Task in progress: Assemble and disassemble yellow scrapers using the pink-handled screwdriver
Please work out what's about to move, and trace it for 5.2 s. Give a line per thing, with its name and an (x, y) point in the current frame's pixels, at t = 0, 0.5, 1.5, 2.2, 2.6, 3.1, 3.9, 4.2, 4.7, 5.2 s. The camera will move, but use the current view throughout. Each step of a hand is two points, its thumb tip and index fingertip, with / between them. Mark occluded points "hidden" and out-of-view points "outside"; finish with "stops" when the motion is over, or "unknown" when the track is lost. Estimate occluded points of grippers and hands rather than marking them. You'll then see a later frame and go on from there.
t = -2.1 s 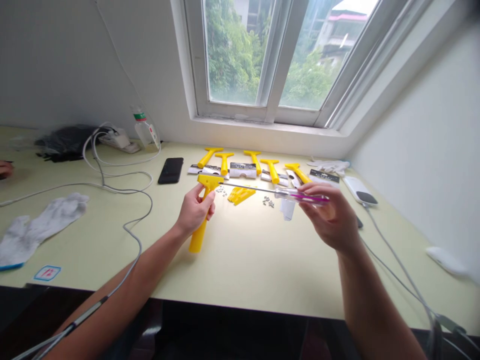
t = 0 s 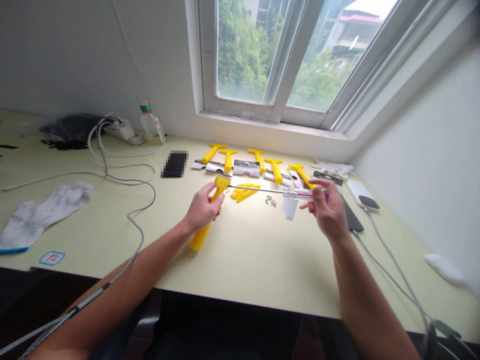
yellow scraper with blade: (209, 212) (210, 213) (209, 211) (206, 211) (204, 209) (197, 202) (205, 195) (204, 195) (208, 195) (216, 191)
pink-handled screwdriver: (285, 193) (285, 193) (281, 195) (281, 192) (273, 192) (252, 205) (236, 225) stops
left hand: (227, 195)/(225, 190) (228, 195)/(226, 189) (227, 194)/(225, 188) (225, 194)/(223, 188) (223, 191)/(220, 182) (207, 178)/(204, 168) (215, 186)/(208, 185) (215, 186)/(209, 185) (217, 188)/(212, 186) (219, 193)/(220, 188)
right hand: (309, 189)/(310, 179) (306, 193)/(309, 182) (304, 192)/(301, 188) (298, 193)/(298, 185) (291, 197)/(293, 186) (266, 209)/(267, 201) (228, 190)/(225, 190) (227, 189)/(225, 188) (239, 177)/(239, 180) (231, 186)/(231, 179)

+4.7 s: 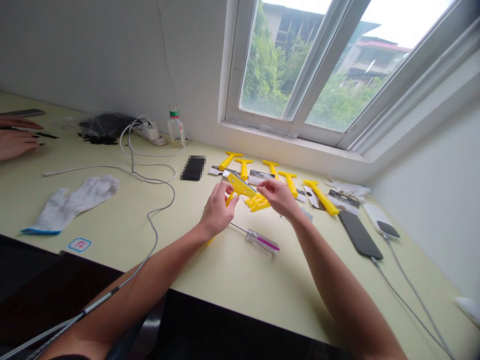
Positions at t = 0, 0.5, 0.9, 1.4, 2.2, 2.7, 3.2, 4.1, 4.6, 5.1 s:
yellow scraper with blade: (227, 203) (235, 200) (240, 202) (242, 202) (241, 204) (240, 203) (242, 205) (238, 227) (238, 227) (241, 236)
left hand: (237, 197)/(232, 194) (238, 203)/(240, 198) (240, 206)/(244, 200) (241, 209)/(246, 201) (240, 209)/(249, 202) (239, 207)/(249, 202) (240, 211)/(252, 207) (255, 208)/(256, 200) (255, 208)/(256, 201) (261, 216)/(263, 209)
right hand: (257, 188)/(257, 191) (251, 197)/(251, 190) (251, 203)/(248, 189) (253, 205)/(247, 189) (252, 204)/(246, 189) (251, 203)/(246, 187) (292, 216)/(287, 216) (282, 221)/(278, 222) (287, 225)/(283, 227) (275, 213)/(268, 212)

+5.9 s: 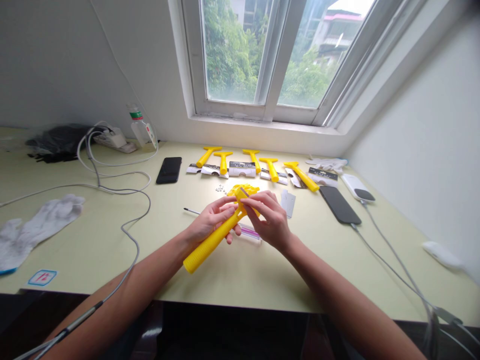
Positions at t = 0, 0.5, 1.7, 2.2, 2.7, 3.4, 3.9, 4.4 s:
yellow scraper with blade: (218, 233) (220, 234) (222, 233) (220, 236) (207, 216) (207, 218) (207, 220) (210, 221)
pink-handled screwdriver: (241, 230) (241, 230) (241, 230) (241, 230) (237, 227) (291, 183) (288, 184) (288, 186)
left hand: (238, 209)/(243, 200) (239, 210)/(244, 202) (240, 211)/(244, 205) (244, 220)/(241, 208) (222, 193)/(217, 184) (222, 195)/(217, 185) (225, 196)/(220, 186) (226, 198)/(223, 189)
right hand: (247, 206)/(242, 203) (249, 205)/(248, 205) (248, 207)/(246, 206) (244, 206)/(256, 203) (252, 236)/(247, 228) (339, 173)/(324, 174) (331, 174)/(318, 177) (321, 184)/(320, 178)

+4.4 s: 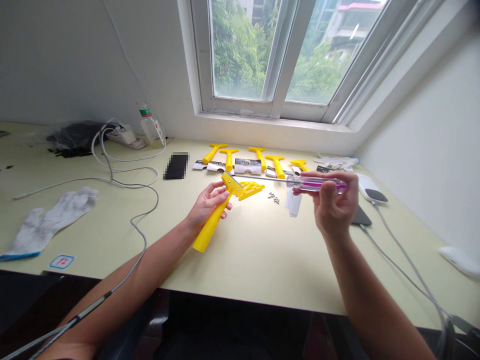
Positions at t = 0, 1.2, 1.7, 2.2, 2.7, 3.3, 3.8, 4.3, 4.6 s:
pink-handled screwdriver: (294, 183) (288, 205) (282, 213) (286, 185) (284, 186) (286, 182) stops
right hand: (328, 182)/(328, 176) (320, 225)/(324, 208) (305, 244)/(314, 221) (319, 180)/(323, 176) (315, 179)/(314, 177) (308, 180)/(311, 172) stops

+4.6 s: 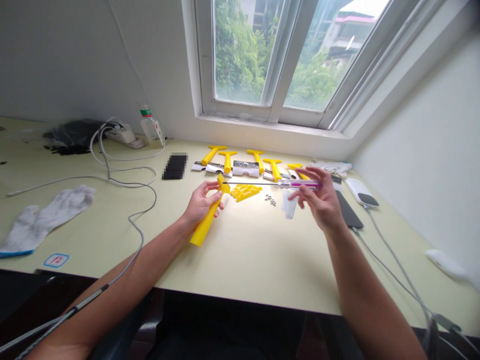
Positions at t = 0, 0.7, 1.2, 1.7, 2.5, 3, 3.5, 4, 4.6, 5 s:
yellow scraper with blade: (209, 213) (211, 212) (211, 213) (212, 212) (211, 212) (215, 218) (216, 208) (210, 190) (239, 203) (244, 216)
pink-handled screwdriver: (280, 184) (276, 188) (278, 186) (278, 186) (255, 221) stops
printed cardboard sleeve: (328, 178) (328, 178) (328, 178) (328, 178) (328, 178) (308, 188) (278, 203) (232, 226) (249, 217) (247, 225)
left hand: (227, 192)/(222, 186) (226, 192)/(220, 185) (226, 191)/(219, 185) (226, 192)/(220, 186) (215, 186)/(215, 179) (223, 189)/(221, 183) (220, 187)/(210, 177) (204, 177)/(203, 173) (236, 199)/(234, 187) (242, 212)/(240, 188)
right hand: (302, 186)/(305, 175) (297, 186)/(298, 181) (295, 188)/(299, 180) (296, 188)/(300, 183) (302, 185)/(304, 185) unknown

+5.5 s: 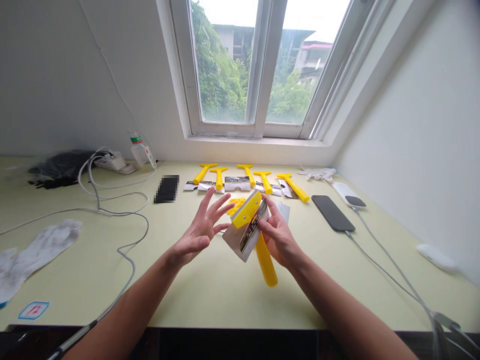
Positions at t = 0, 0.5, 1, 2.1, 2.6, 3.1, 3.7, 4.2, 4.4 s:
yellow scraper with blade: (258, 238) (276, 250) (239, 226) (312, 190) stops
printed cardboard sleeve: (247, 230) (253, 227) (223, 217) (300, 176) (304, 175) stops
yellow scraper handle: (295, 188) (295, 188) (295, 188) (295, 188) (289, 180) (296, 156) (216, 195) (211, 204) (217, 206)
left hand: (215, 240)/(219, 187) (240, 242)/(245, 217) (229, 218)/(224, 207) (232, 225)/(234, 213) unknown
right hand: (259, 219)/(260, 195) (256, 210)/(258, 203) (245, 239)/(240, 209) (304, 180)/(307, 173) (294, 189)/(293, 183) (290, 170)/(289, 163) (272, 196)/(273, 197) (288, 225)/(279, 205) (290, 219)/(281, 201)

